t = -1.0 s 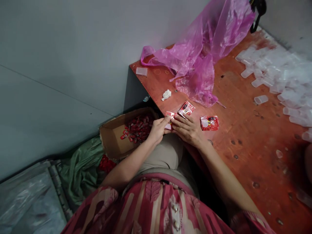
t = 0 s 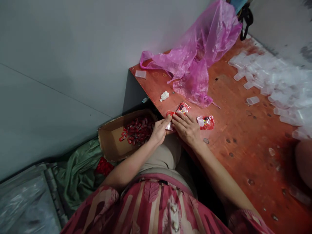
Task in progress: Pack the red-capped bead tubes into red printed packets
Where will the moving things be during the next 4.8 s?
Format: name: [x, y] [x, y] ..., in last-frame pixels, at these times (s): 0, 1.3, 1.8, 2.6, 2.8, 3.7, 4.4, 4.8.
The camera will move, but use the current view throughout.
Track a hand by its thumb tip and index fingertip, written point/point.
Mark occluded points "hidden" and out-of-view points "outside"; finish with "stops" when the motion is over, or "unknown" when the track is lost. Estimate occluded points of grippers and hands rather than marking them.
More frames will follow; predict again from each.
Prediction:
right hand: [175, 126]/[171, 121] [184, 114]/[184, 108] [174, 125]/[172, 118] [176, 123]/[175, 116] [184, 115]/[185, 107] [185, 113]/[186, 106] [178, 122]/[176, 114] [183, 112]/[182, 108]

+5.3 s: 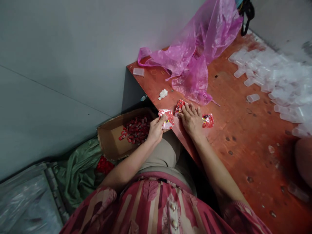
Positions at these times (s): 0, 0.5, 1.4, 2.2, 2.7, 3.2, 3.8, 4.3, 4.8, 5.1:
right hand: [180, 113]/[181, 106] [173, 122]/[171, 115] [174, 121]/[172, 115] [175, 121]/[173, 115] [181, 109]/[181, 105] [174, 122]/[173, 116] [181, 111]/[179, 108] [180, 112]/[179, 107] [171, 125]/[169, 118] [181, 109]/[182, 102]

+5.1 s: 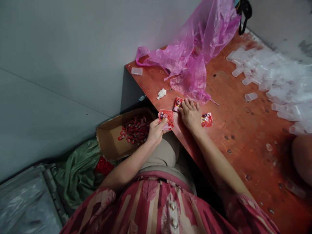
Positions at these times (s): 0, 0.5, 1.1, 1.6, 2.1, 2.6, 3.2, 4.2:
right hand: [181, 108]/[182, 102] [179, 112]/[178, 111] [180, 107]/[180, 103] [178, 119]/[176, 117] [180, 107]/[181, 101] [186, 106]/[183, 106] [182, 109]/[179, 107] [177, 112]/[175, 104]

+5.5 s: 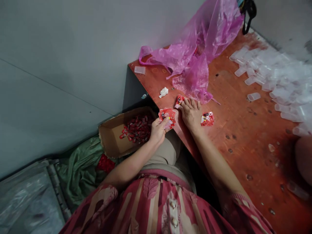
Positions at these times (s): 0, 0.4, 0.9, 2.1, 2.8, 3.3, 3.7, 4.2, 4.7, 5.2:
right hand: [180, 106]/[180, 102] [178, 113]/[176, 109] [181, 106]/[181, 100] [179, 108]/[178, 103] [179, 107]/[178, 102] [173, 119]/[170, 114] [180, 106]/[181, 100] [181, 106]/[180, 105] [177, 113]/[176, 108] [180, 106]/[179, 104]

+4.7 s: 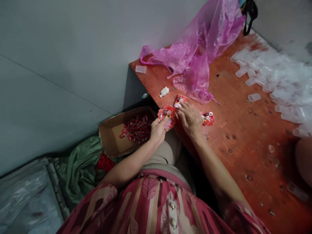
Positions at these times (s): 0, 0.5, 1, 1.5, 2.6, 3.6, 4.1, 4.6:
stack of red printed packets: [167, 117] [165, 116] [166, 117] [165, 117] [165, 118] [165, 118] [198, 130] [216, 142]
left hand: [169, 117]/[167, 117] [168, 117]/[165, 117] [169, 117]/[167, 116] [167, 117]/[165, 118] [168, 118]/[165, 117] [164, 116]/[166, 117] [197, 134]/[197, 131] [209, 147]/[214, 138]
right hand: [178, 113]/[176, 107] [181, 106]/[179, 104] [181, 109]/[180, 104] [181, 106]/[179, 104] [180, 105]/[178, 104] [180, 108]/[178, 107] [198, 134]/[204, 116] unknown

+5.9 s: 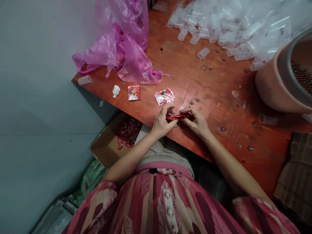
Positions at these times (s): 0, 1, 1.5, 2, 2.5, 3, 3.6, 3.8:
stack of red printed packets: [178, 116] [177, 109] [176, 110] [173, 106] [154, 119] [159, 122] [164, 112] [167, 114]
left hand: [176, 122]/[175, 108] [170, 110]/[174, 105] [170, 113]/[174, 108] [174, 109]/[171, 103] [153, 118]/[149, 116] [147, 114]/[158, 117] [161, 115]/[160, 112] [165, 117]/[163, 111]
right hand: [183, 118]/[183, 115] [177, 115]/[177, 96] [178, 114]/[180, 94] [176, 108]/[175, 100] [181, 113]/[180, 113] [170, 119]/[169, 118] [169, 115]/[168, 111] [171, 117]/[171, 113]

